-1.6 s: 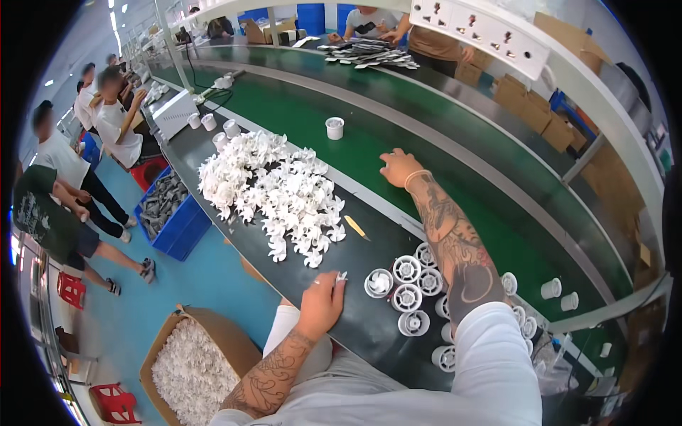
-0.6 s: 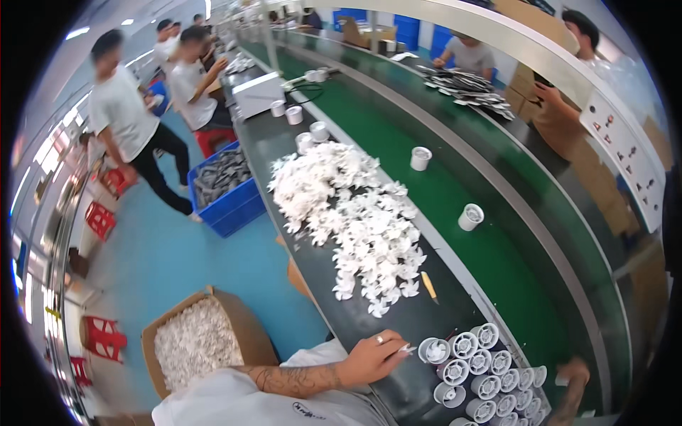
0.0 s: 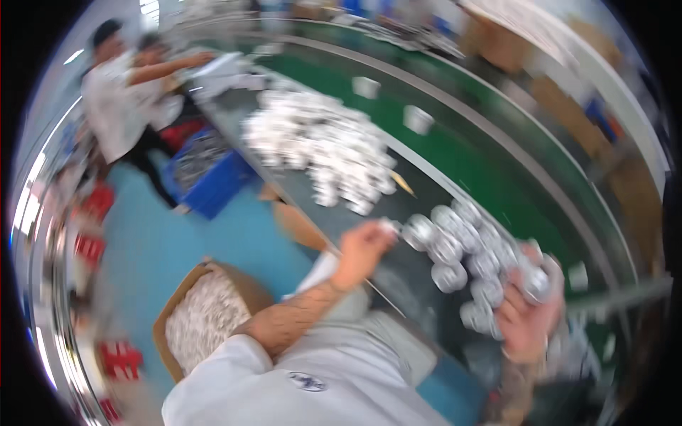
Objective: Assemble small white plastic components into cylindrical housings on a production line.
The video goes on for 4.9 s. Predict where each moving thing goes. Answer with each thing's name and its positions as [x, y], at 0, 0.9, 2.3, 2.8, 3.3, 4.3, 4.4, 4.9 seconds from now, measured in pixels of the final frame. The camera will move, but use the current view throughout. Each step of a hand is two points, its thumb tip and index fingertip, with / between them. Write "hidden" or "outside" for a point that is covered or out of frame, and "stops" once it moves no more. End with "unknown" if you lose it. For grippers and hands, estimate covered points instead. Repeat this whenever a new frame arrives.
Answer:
white cylindrical housing: [533, 281] [466, 239] [424, 124] stops
white cylindrical housing: [578, 277] [578, 277] [563, 268] [480, 236] [458, 253] [445, 247] [445, 246] [442, 237]
small white fan impeller: [389, 227] [450, 291] hidden hidden hidden hidden hidden hidden
small white fan impeller: hidden [368, 196] [361, 218] [439, 219] [442, 227] [436, 243] [436, 242] hidden
left hand: [387, 235]/[390, 233] [438, 290]/[444, 280] [357, 227]/[358, 217] [429, 244]/[439, 224] [436, 243]/[443, 231] [427, 273]/[435, 265] [428, 272]/[435, 260] [429, 273]/[443, 240]
right hand: [548, 256]/[525, 243] [484, 262]/[457, 251] [560, 254]/[568, 252] [502, 217]/[476, 226] [486, 243]/[456, 229] [469, 240]/[441, 240] [467, 240]/[442, 240] [458, 241]/[443, 243]

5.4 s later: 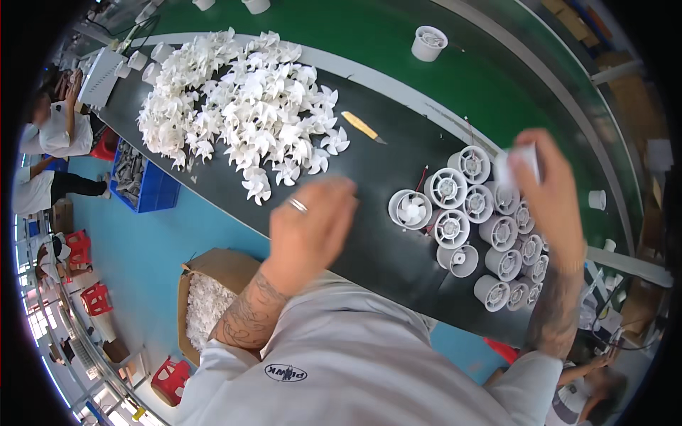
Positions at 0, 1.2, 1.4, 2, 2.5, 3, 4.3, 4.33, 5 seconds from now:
white cylindrical housing: [520, 167] [226, 16] stops
white cylindrical housing: [597, 199] [586, 202] [541, 277] [442, 314] [427, 339] [410, 342] [409, 45] stops
white cylindrical housing: [410, 210] [410, 210] [410, 210] [410, 210] [410, 210] [410, 210] [381, 225] [375, 226] [353, 255]
small white fan impeller: hidden [352, 194] [396, 200] [430, 310] [424, 314] hidden hidden hidden hidden
small white fan impeller: hidden [345, 136] [345, 136] [345, 136] [345, 136] [345, 136] [360, 159] [357, 160] [328, 215]
left hand: [349, 204]/[350, 184] [353, 189]/[355, 182] [376, 206]/[400, 185] [412, 310]/[422, 297] [406, 311]/[415, 301] [397, 298]/[370, 291] [364, 183]/[371, 157] [363, 183]/[369, 158] [331, 219]/[338, 207]
right hand: [514, 161]/[517, 152] [599, 198]/[591, 170] [575, 266]/[558, 220] [493, 266]/[446, 240] [470, 273]/[426, 249] [435, 298]/[420, 261] [404, 237]/[387, 204] [402, 238]/[384, 207] [355, 255]/[371, 224]

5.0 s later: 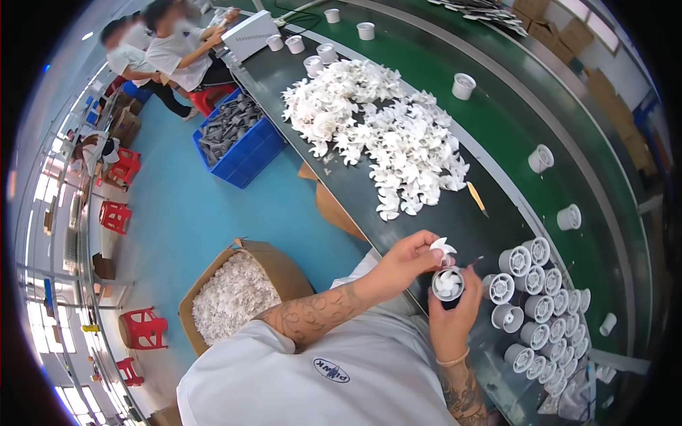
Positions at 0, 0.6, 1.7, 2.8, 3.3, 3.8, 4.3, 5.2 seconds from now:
white cylindrical housing: [448, 285] [503, 311] [578, 219] [547, 172] stops
white cylindrical housing: [608, 324] [608, 324] [608, 324] [553, 268] [541, 292] [535, 300] [579, 234] [578, 217]
small white fan impeller: [442, 249] [488, 309] [440, 247] [486, 270] [517, 313] [511, 323] hidden hidden
left hand: [438, 254]/[444, 249] [472, 314]/[487, 298] [434, 248]/[434, 242] [472, 271]/[477, 262] [498, 312]/[510, 304] [494, 319]/[489, 310] [466, 287]/[471, 277] [383, 213]/[388, 193]
right hand: [437, 292]/[461, 271] [532, 311]/[511, 276] [572, 223]/[584, 205] [565, 271]/[537, 251] [548, 295]/[518, 271] [541, 310]/[517, 279] [576, 231]/[582, 223] [599, 261]/[605, 261]

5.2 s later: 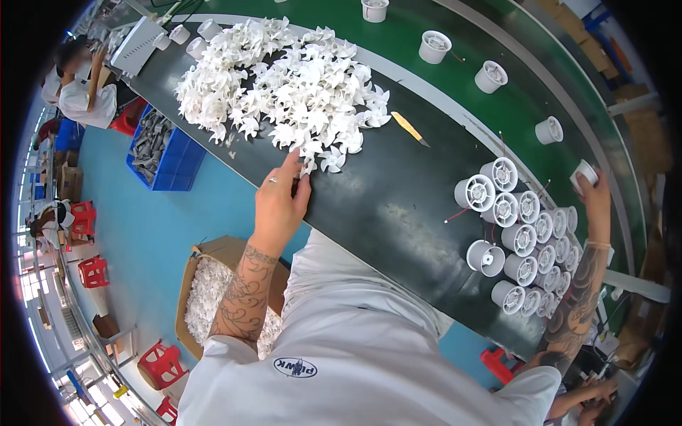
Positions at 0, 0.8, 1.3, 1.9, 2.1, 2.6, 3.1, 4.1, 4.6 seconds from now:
white cylindrical housing: [584, 177] [500, 285] [493, 307] [486, 267] [485, 264] [479, 257] [473, 268] [560, 140] [554, 130]
white cylindrical housing: hidden [591, 245] [591, 245] [591, 245] [591, 245] [591, 245] [591, 245] [591, 245] [585, 194]
small white fan impeller: [306, 165] [487, 297] [478, 288] [467, 278] [469, 281] hidden hidden hidden hidden
left hand: [304, 176]/[302, 153] [457, 283]/[467, 273] [445, 277]/[433, 273] [444, 277]/[459, 272] [443, 283]/[456, 276] [441, 294]/[449, 284] [448, 297]/[451, 272] [337, 173]/[331, 154] [322, 166]/[327, 153]
right hand: [580, 173]/[587, 172] [512, 258]/[479, 221] [499, 284]/[475, 234] [504, 250]/[471, 218] [506, 250]/[467, 217] [503, 259]/[462, 212] [503, 276]/[466, 223] [542, 139]/[555, 122] [568, 187]/[575, 188]

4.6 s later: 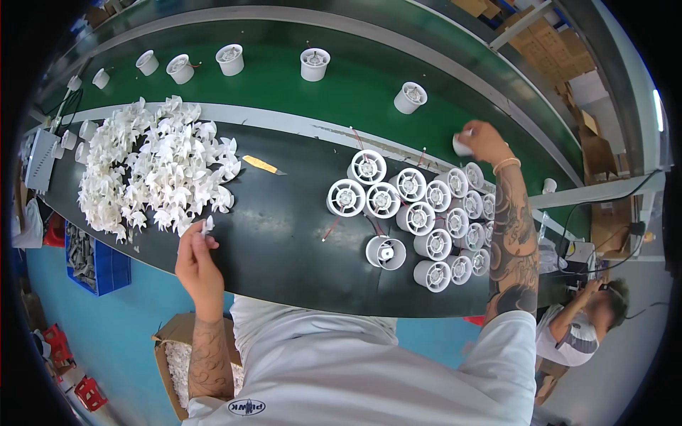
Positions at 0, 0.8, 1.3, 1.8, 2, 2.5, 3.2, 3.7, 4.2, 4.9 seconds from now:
white cylindrical housing: [465, 143] [363, 288] [335, 319] [322, 314] [324, 315] [304, 301] [388, 107] stops
white cylindrical housing: [549, 187] [549, 187] [549, 187] [549, 187] [549, 187] [549, 187] [445, 123] [444, 132] [478, 139] [351, 268]
small white fan impeller: [207, 226] [362, 294] [350, 325] [353, 320] [353, 321] hidden hidden hidden hidden hidden
small white fan impeller: hidden hidden hidden hidden hidden hidden [184, 230] [202, 221] [216, 235] [338, 293]
left hand: [202, 234]/[203, 220] [351, 297]/[354, 281] [335, 326]/[333, 316] [339, 321]/[331, 311] [345, 324]/[319, 320] [332, 301]/[306, 292] [197, 231]/[183, 218] [210, 234]/[196, 220] [228, 233]/[210, 225] [340, 312]/[344, 288]
right hand: [459, 138]/[468, 135] [400, 236]/[357, 241] [365, 273]/[328, 270] [366, 277]/[328, 267] [370, 282]/[335, 269] [340, 271]/[329, 270] [447, 107]/[467, 94] [444, 130]/[457, 122] [476, 143]/[485, 135] [378, 232]/[335, 233]

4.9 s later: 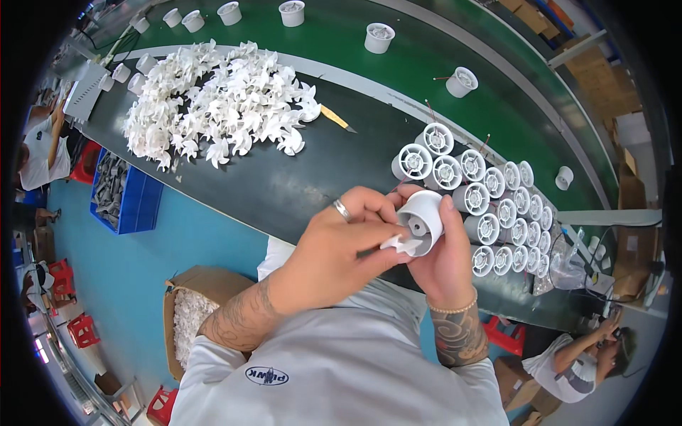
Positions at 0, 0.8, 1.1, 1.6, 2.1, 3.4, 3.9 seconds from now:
white cylindrical housing: [420, 222] [400, 239] [400, 242] [388, 253] [494, 104] [478, 84] [478, 84]
white cylindrical housing: [565, 178] [565, 178] [565, 178] [565, 178] [565, 178] [458, 212] [416, 227]
small white fan impeller: [402, 245] [397, 262] [395, 265] hidden hidden hidden hidden
small white fan impeller: hidden hidden hidden hidden [290, 144] [352, 193] [408, 263]
left hand: [397, 267]/[408, 241] [382, 264]/[385, 250] [384, 267]/[372, 260] [375, 264]/[346, 260] [296, 162]/[286, 136] [349, 198]/[364, 194] [391, 273]/[400, 252]
right hand: [446, 196]/[403, 190] [422, 213]/[381, 213] [423, 218]/[383, 214] [402, 248]/[384, 225] [488, 106]/[501, 93] [483, 200]/[453, 178] [441, 212]/[409, 197]

